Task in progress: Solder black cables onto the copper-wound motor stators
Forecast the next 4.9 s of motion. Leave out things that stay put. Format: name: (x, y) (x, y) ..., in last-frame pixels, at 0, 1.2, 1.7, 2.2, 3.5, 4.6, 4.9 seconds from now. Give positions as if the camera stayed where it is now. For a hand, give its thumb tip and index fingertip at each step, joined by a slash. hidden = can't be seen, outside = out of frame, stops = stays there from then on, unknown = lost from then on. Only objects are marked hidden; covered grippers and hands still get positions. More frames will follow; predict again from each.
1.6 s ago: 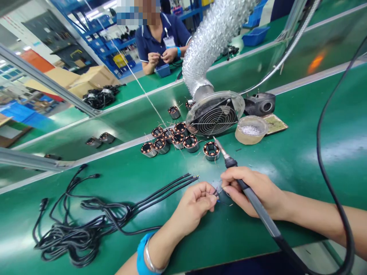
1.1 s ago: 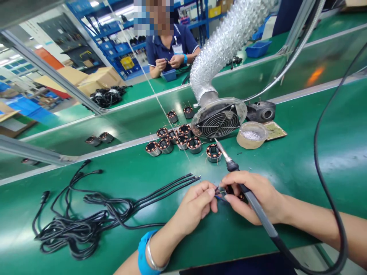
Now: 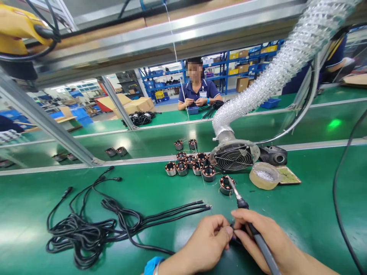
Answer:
grey and black soldering iron: (258, 238) (252, 222) (262, 236) (323, 248) outside outside outside
black cable: (122, 215) (131, 209) (137, 211) (136, 216) stops
right hand: (243, 227)/(233, 216) (241, 221)/(235, 218) (244, 224)/(239, 219) (283, 232)/(269, 224) (289, 267)/(270, 252) outside/(270, 259) (290, 274)/(271, 257)

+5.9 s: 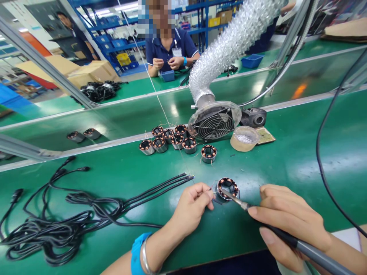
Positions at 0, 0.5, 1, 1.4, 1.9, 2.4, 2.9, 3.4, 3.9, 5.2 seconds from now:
grey and black soldering iron: (292, 241) (292, 234) (293, 230) (291, 219) (233, 196) (233, 195) (255, 189) (279, 183) (277, 190) (277, 193)
left hand: (215, 192)/(212, 200) (215, 191)/(212, 199) (214, 191)/(210, 200) (214, 196)/(212, 197) (207, 185)/(209, 196) (209, 190)/(212, 195) (211, 185)/(209, 195) (209, 186)/(210, 195) (210, 186)/(210, 196) (208, 183)/(209, 194)
right hand: (266, 224)/(250, 217) (267, 218)/(253, 211) (268, 215)/(254, 205) (266, 205)/(256, 194) (213, 186)/(204, 190) (215, 185)/(205, 188) (233, 179)/(221, 174) (253, 184)/(243, 181) (252, 190)/(240, 187) (255, 193)/(240, 188)

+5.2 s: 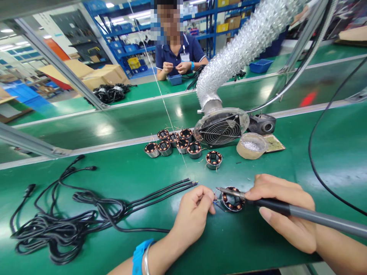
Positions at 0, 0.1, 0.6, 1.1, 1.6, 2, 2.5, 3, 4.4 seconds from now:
grey and black soldering iron: (290, 210) (290, 210) (311, 194) (270, 200) (247, 201) (250, 199) (244, 200) (248, 201) hidden
black cable: (104, 209) (104, 208) (103, 209) (103, 210) (102, 211) (102, 211) (104, 210) (103, 210) (80, 233)
left hand: (213, 191)/(214, 203) (213, 190)/(214, 202) (214, 191)/(215, 202) (214, 190)/(215, 200) (224, 200)/(216, 204) (217, 194)/(212, 202) (218, 196)/(214, 202) (215, 194)/(214, 206) (204, 186)/(213, 195)
right hand: (264, 207)/(248, 201) (263, 206)/(248, 200) (276, 177)/(270, 165) (245, 186)/(238, 183) (230, 198)/(219, 191) (230, 197)/(221, 186) (226, 190)/(219, 190) (234, 201)/(221, 190) unknown

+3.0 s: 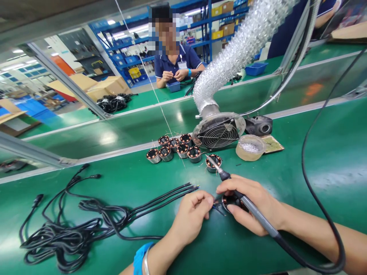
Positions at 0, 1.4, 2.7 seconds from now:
grey and black soldering iron: (247, 202) hidden (237, 197)
copper-wound motor stator: (232, 203) hidden (236, 228)
copper-wound motor stator: (214, 163) (214, 163) (220, 192)
black cable: (107, 216) (86, 239) (99, 222)
left hand: (216, 197)/(215, 209) (204, 189)/(214, 198) (204, 190)/(203, 194)

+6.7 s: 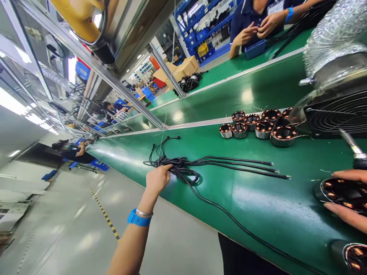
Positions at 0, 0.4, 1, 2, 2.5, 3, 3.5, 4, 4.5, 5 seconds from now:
copper-wound motor stator: hidden (346, 197) (357, 194) outside outside outside outside outside (365, 186) (352, 187)
black cable: (165, 164) (170, 169) (180, 170) (182, 170) (195, 162) (195, 160) (192, 167) (189, 165) (187, 162) (183, 161)
left hand: (165, 173)/(169, 166) (216, 152)/(220, 152) (251, 127)/(232, 141) (339, 180)/(312, 199) (332, 176)/(316, 186) (317, 163)/(299, 173) (321, 179)/(327, 191) (327, 179)/(311, 186) (335, 179)/(317, 187) (304, 168)/(297, 173)

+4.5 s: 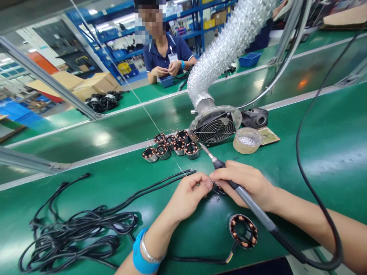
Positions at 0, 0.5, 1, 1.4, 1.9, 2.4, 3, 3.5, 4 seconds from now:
grey and black soldering iron: (244, 195) (239, 187) (263, 181) (267, 173) (259, 181) (260, 203) (260, 198) (250, 190) (239, 191)
black cable: (77, 237) (76, 233) (79, 232) (84, 227) (86, 225) (85, 225) (85, 225) (84, 227) (82, 229)
left hand: (215, 182)/(212, 190) (204, 178)/(203, 182) (204, 177)/(203, 182) (205, 177)/(204, 181) (206, 177)/(205, 182) (206, 178)/(205, 182) (206, 178)/(205, 182) (208, 178)/(205, 185) (211, 181)/(204, 190)
right hand: (220, 180)/(209, 179) (229, 190)/(217, 175) (237, 176)/(226, 166) (241, 170)/(235, 168) (236, 177)/(228, 174) (238, 190)/(227, 186) (238, 189)/(225, 183) (230, 178)/(219, 172) (217, 179)/(210, 180)

